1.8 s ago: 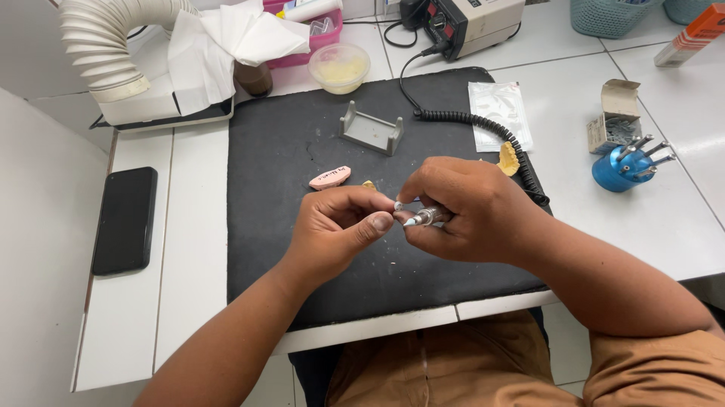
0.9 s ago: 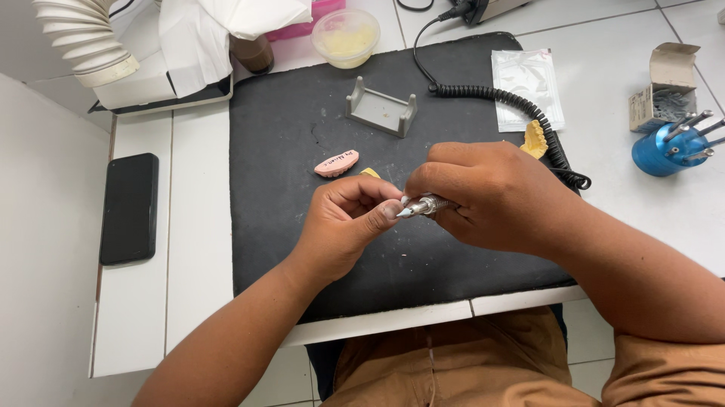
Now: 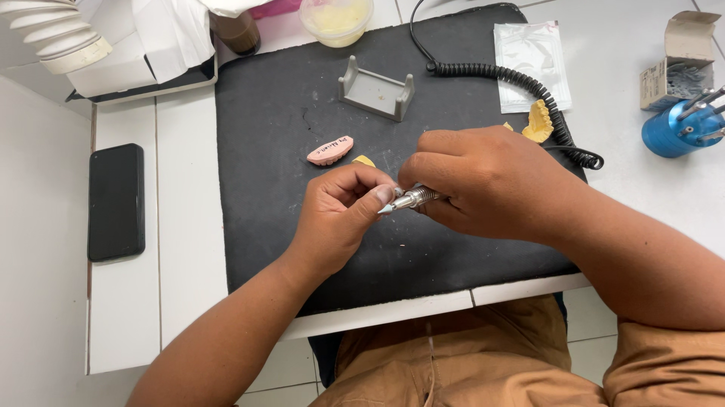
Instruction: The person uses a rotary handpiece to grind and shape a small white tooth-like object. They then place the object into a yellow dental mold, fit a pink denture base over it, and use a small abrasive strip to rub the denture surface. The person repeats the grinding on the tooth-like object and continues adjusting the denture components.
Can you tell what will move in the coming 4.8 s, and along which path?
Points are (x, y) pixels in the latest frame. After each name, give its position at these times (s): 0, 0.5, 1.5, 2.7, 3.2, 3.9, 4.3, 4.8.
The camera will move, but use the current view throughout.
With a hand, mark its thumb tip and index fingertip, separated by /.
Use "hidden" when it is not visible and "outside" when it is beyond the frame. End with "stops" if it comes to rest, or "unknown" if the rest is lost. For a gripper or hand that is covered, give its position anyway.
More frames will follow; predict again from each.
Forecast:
rotary handpiece with coiled cord: (417, 197) (416, 182) (418, 191) (457, 167) (441, 214) (437, 211) stops
small white tooth crown: (398, 192) (394, 177) hidden (380, 218) (399, 235) (403, 231) stops
left hand: (389, 189)/(395, 194) (386, 186)/(391, 180) (397, 208)/(402, 197) (384, 224)/(370, 209) (406, 235)/(390, 221) stops
right hand: (418, 199)/(414, 183) (411, 190)/(402, 171) (415, 196)/(416, 179) (442, 177)/(446, 167) (389, 258)/(472, 208) stops

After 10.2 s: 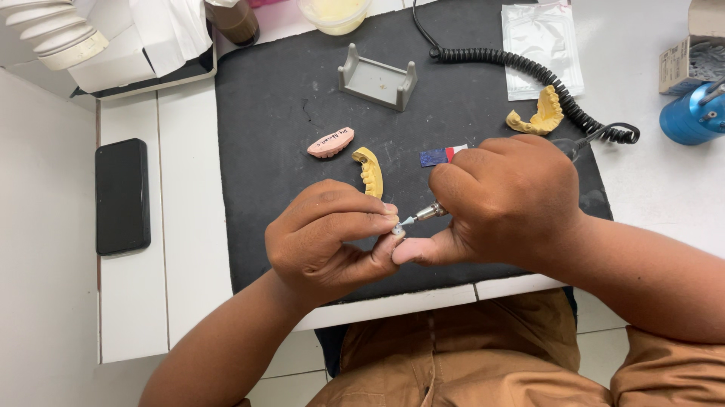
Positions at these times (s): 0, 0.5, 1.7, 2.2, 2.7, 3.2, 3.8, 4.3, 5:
left hand: (405, 232)/(387, 220) (406, 232)/(388, 221) (405, 232)/(386, 218) (406, 232)/(388, 219) (403, 234)/(386, 221) (403, 244)/(391, 226) stops

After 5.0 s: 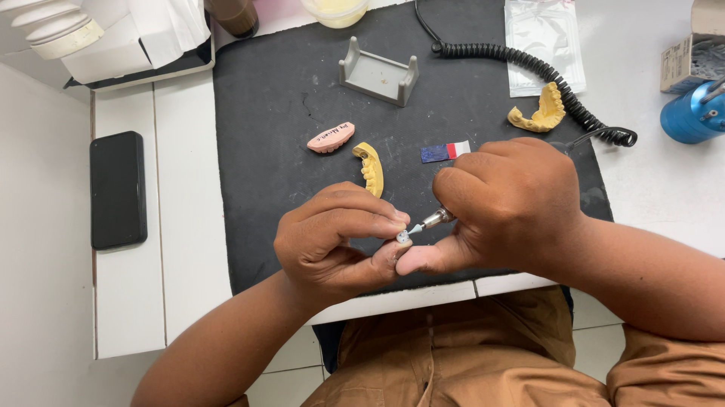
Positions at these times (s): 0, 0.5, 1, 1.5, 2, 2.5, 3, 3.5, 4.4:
left hand: (407, 246)/(394, 228) (409, 243)/(394, 225) (408, 242)/(392, 224) (409, 245)/(394, 226) (408, 243)/(393, 228) (407, 240)/(392, 225) (404, 235)/(392, 221) stops

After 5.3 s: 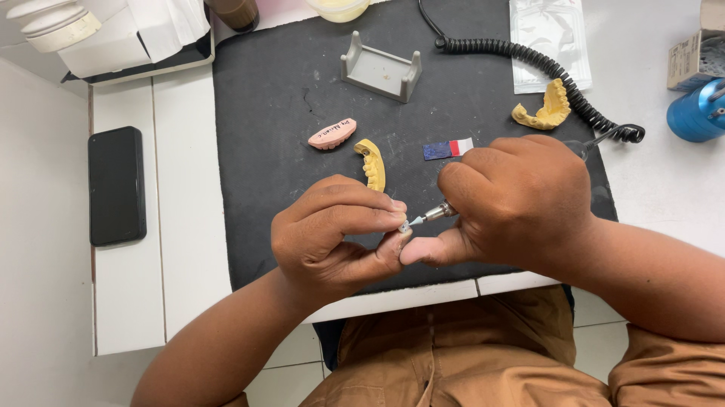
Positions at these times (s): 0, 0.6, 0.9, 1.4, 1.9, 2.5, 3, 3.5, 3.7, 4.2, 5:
small white tooth crown: (404, 227) (405, 228) (405, 227) (407, 229) (405, 226) (408, 236) stops
left hand: (409, 230)/(394, 219) (409, 231)/(394, 218) (411, 231)/(394, 220) (410, 234)/(396, 220) (409, 237)/(401, 218) (409, 246)/(405, 230) (413, 252)/(403, 238) stops
right hand: (394, 255)/(481, 207) (395, 254)/(482, 206) (397, 256)/(484, 208) (398, 258)/(486, 209) (402, 258)/(486, 208) (413, 230)/(492, 205) (409, 237)/(489, 206) stops

